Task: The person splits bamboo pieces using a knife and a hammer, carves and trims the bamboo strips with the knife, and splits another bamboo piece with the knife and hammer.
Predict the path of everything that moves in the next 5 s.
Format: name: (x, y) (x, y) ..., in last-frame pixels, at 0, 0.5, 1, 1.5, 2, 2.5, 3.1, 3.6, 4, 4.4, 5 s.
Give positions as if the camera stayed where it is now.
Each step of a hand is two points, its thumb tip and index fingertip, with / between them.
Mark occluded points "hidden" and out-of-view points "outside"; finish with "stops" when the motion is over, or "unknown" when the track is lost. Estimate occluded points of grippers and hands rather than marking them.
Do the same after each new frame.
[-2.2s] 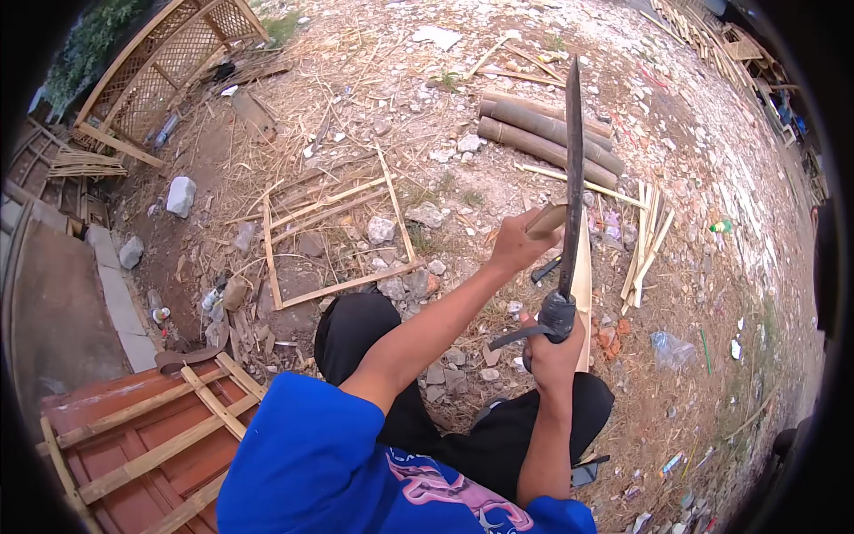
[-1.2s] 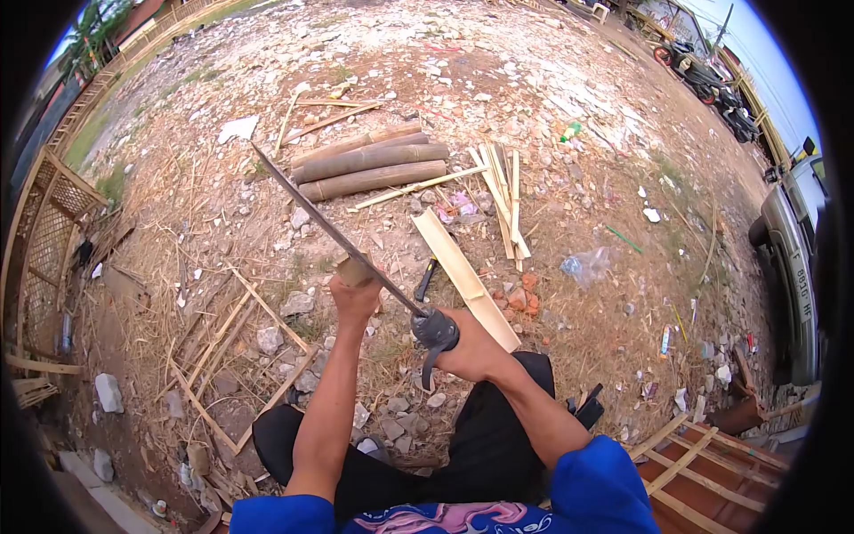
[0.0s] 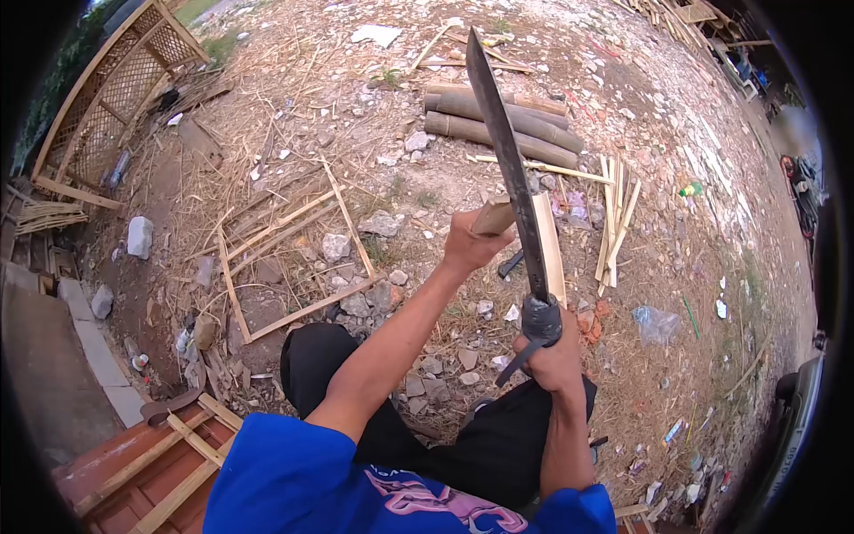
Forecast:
machete with black wrapped handle: (523, 211) (523, 221) (526, 239) (542, 233) (525, 249) (547, 263) (532, 268) (530, 255) (529, 248) (517, 246) (521, 250)
partly split bamboo slat: (492, 220) (497, 218) (506, 252) (540, 233) (527, 246) (542, 255) (533, 251) (535, 236) (535, 232) stops
left hand: (512, 234)/(509, 216) (520, 222)/(508, 227) (473, 136)/(474, 108) (488, 339)/(476, 305) (473, 367)/(451, 357) (497, 379)/(475, 374) (488, 377)/(470, 372) (494, 358)/(475, 360) (490, 351)/(472, 352) (479, 346)/(465, 347) (488, 343)/(469, 350)
right hand: (514, 341)/(521, 323) (495, 330)/(509, 322) (503, 355)/(522, 342) (474, 359)/(507, 311) unknown

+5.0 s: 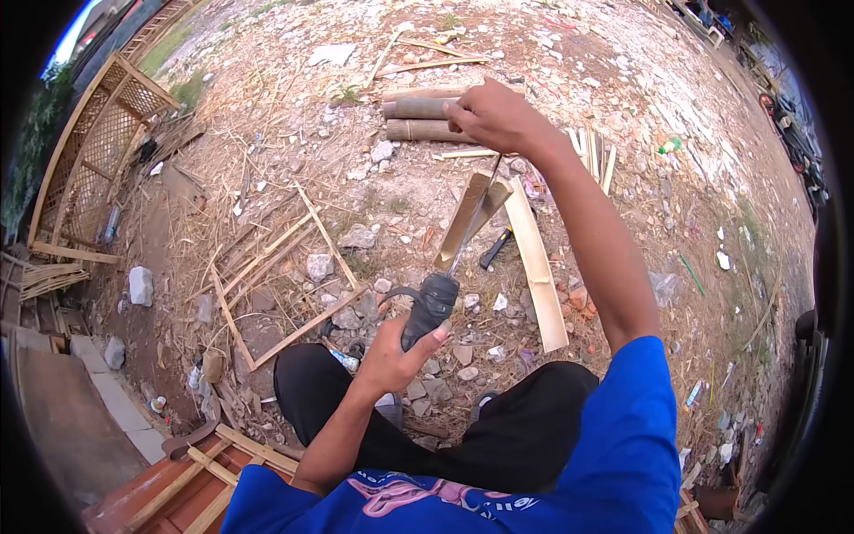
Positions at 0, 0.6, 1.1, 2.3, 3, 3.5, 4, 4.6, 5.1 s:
machete with black wrapped handle: (464, 238) (455, 237) (451, 232) (443, 260) (437, 246) (426, 224) (429, 225) stops
partly split bamboo slat: (472, 211) (468, 205) (465, 193) (435, 240) (444, 215) (440, 196) (438, 195) (444, 200) (445, 205)
left hand: (443, 334)/(432, 344) (435, 329)/(428, 340) (437, 321)/(430, 333) (473, 182)/(446, 151) (452, 167)/(450, 186) (429, 146)/(424, 147) (430, 146)/(430, 148) stops
right hand: (453, 99)/(464, 115) (457, 93)/(462, 108) (437, 132)/(447, 144) (451, 333)/(469, 305) (452, 316)/(459, 291) (446, 297)/(453, 276) (447, 301)/(454, 282) (445, 306)/(452, 285) (449, 311)/(455, 291)

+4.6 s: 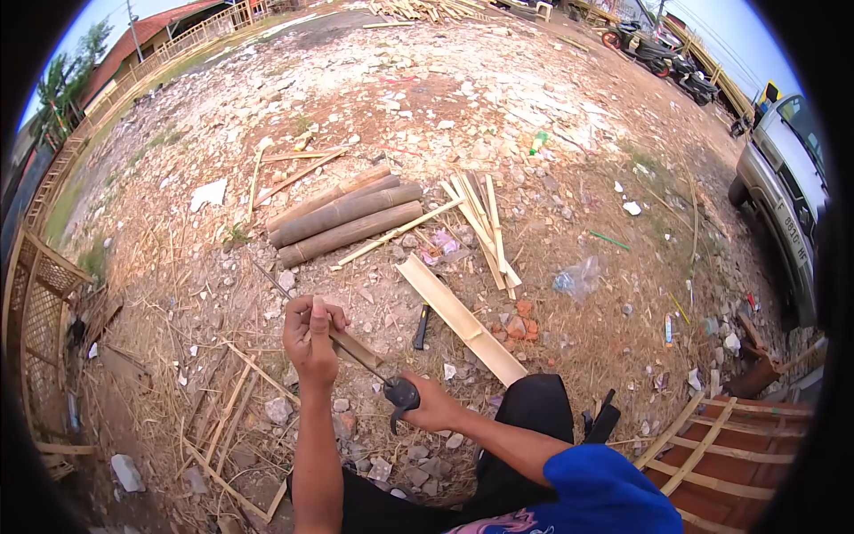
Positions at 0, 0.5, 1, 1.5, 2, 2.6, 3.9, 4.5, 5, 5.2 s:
machete with black wrapped handle: (350, 352) (354, 358) (368, 365) (370, 366) (375, 362) (370, 367) (365, 388) (348, 407) (380, 391) (383, 387)
partly split bamboo slat: (350, 343) (352, 347) (359, 351) (349, 353) (346, 336) (338, 347) (358, 372) (356, 383) (363, 377) (368, 385)
left hand: (317, 305)/(322, 304) (317, 309)/(322, 308) (332, 315)/(346, 328) (338, 320)/(347, 327) (342, 315)/(356, 333) (338, 324)/(353, 341) (348, 330)/(354, 341) (341, 341)/(350, 360) (352, 324)/(368, 340) (362, 352)/(366, 355)
right hand: (397, 412)/(394, 391) (402, 415)/(399, 396) (413, 415)/(408, 394) (408, 419)/(412, 401) (420, 416)/(417, 396) (406, 424)/(409, 401) (389, 463)/(394, 427) (368, 346)/(375, 351) (394, 455)/(405, 413) (414, 450)/(415, 420)

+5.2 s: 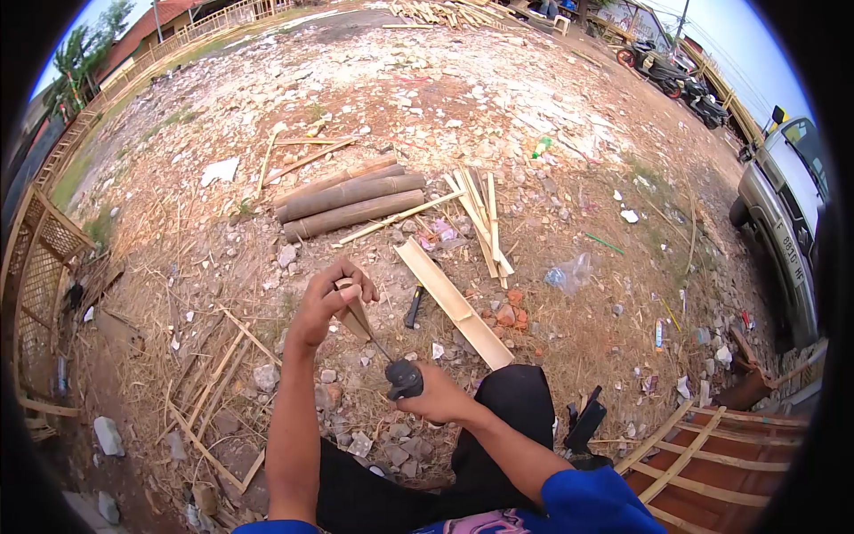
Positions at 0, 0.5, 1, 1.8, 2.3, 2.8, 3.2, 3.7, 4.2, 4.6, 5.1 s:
machete with black wrapped handle: (370, 336) (365, 326) (359, 323) (377, 348) (371, 332) (374, 338) (398, 370) (380, 343) (380, 319) (371, 327) (358, 328)
partly split bamboo slat: (355, 315) (336, 303) (328, 288) (340, 296) (363, 318) (349, 295) (369, 310) (366, 287) (364, 265) (361, 280) (341, 296)
left hand: (353, 279)/(356, 289) (308, 260)/(355, 296) (308, 258)/(340, 290) (360, 275)/(378, 281) (160, 278)/(176, 251) (376, 286)/(380, 291) (404, 316)/(385, 320) (431, 356)/(408, 344) (369, 260)/(383, 259) (367, 273)/(373, 282) (350, 286)/(359, 280)
right hand: (394, 403)/(397, 374) (399, 400)/(397, 375) (391, 391)/(397, 367) (400, 411)/(403, 388) (397, 409)/(401, 387) (404, 405)/(404, 381) (411, 415)/(413, 398) (414, 413)/(412, 393) (391, 385)/(393, 370) (390, 390)/(392, 374) (374, 394)/(380, 379)

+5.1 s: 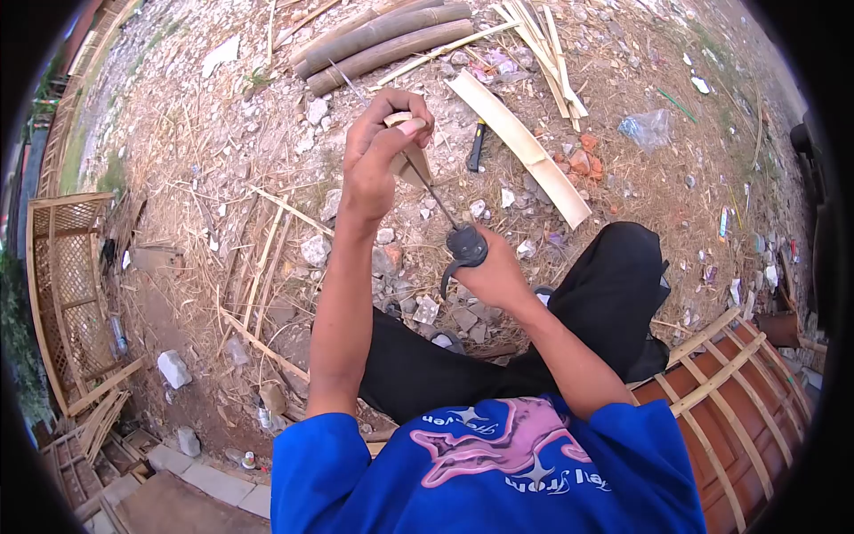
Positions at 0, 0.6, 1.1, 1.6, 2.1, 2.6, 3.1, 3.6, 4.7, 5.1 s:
machete with black wrapped handle: (424, 184) (481, 225) (466, 209) (435, 192) (419, 189) (449, 211) (473, 228) (470, 216) (401, 169) (423, 194)
partly split bamboo slat: (408, 150) hidden hidden (416, 144) (412, 169) (455, 169) hidden hidden (378, 148) (404, 156)
left hand: (422, 132)/(433, 122) (530, 282)/(547, 256) (509, 249)/(524, 225) (424, 161)/(442, 138) (399, 180)/(419, 136) (456, 188)/(476, 178) (529, 307)/(547, 288) (525, 272)/(542, 256) (356, 138)/(371, 112) (401, 160)/(417, 141)
right hand: (453, 269)/(458, 247) (502, 333)/(508, 314) (474, 291)/(478, 267) (462, 257)/(465, 240) (453, 252)/(459, 230) (463, 282)/(471, 265) (502, 321)/(503, 295) (487, 299)/(490, 279) (435, 229)/(440, 208) (438, 266)/(451, 240)

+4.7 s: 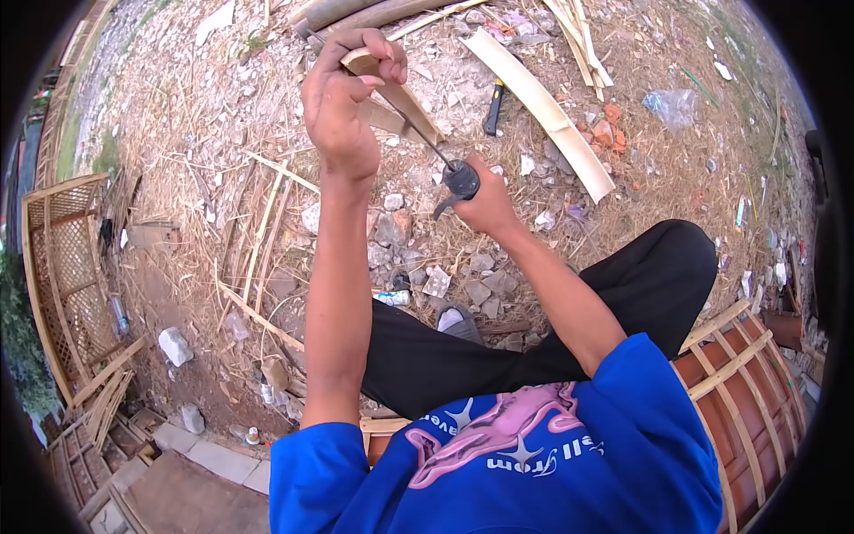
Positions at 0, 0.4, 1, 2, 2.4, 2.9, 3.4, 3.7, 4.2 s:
machete with black wrapped handle: (415, 129) (443, 158) (432, 131) (443, 124) (448, 133) (434, 143) (442, 139) (455, 138) (450, 148)
partly split bamboo slat: (398, 97) (433, 109) (421, 95) (430, 75) (448, 78) (458, 108) (475, 104) (472, 99) (510, 193)
left hand: (370, 84)/(389, 53) (429, 113)/(450, 91) (384, 68)/(421, 48) (401, 28)/(420, 12) (424, 37)/(451, 25) (422, 40)/(448, 30) (466, 75)/(496, 58) (515, 71)/(509, 46) (539, 179)/(566, 162)
right hand: (453, 197)/(459, 174) (459, 241)/(473, 211) (479, 208)/(489, 179) (486, 184)/(487, 163) (476, 198)/(483, 179) (437, 207)/(456, 191) (439, 206)/(456, 192) (488, 210)/(500, 188) (507, 240)/(510, 222)

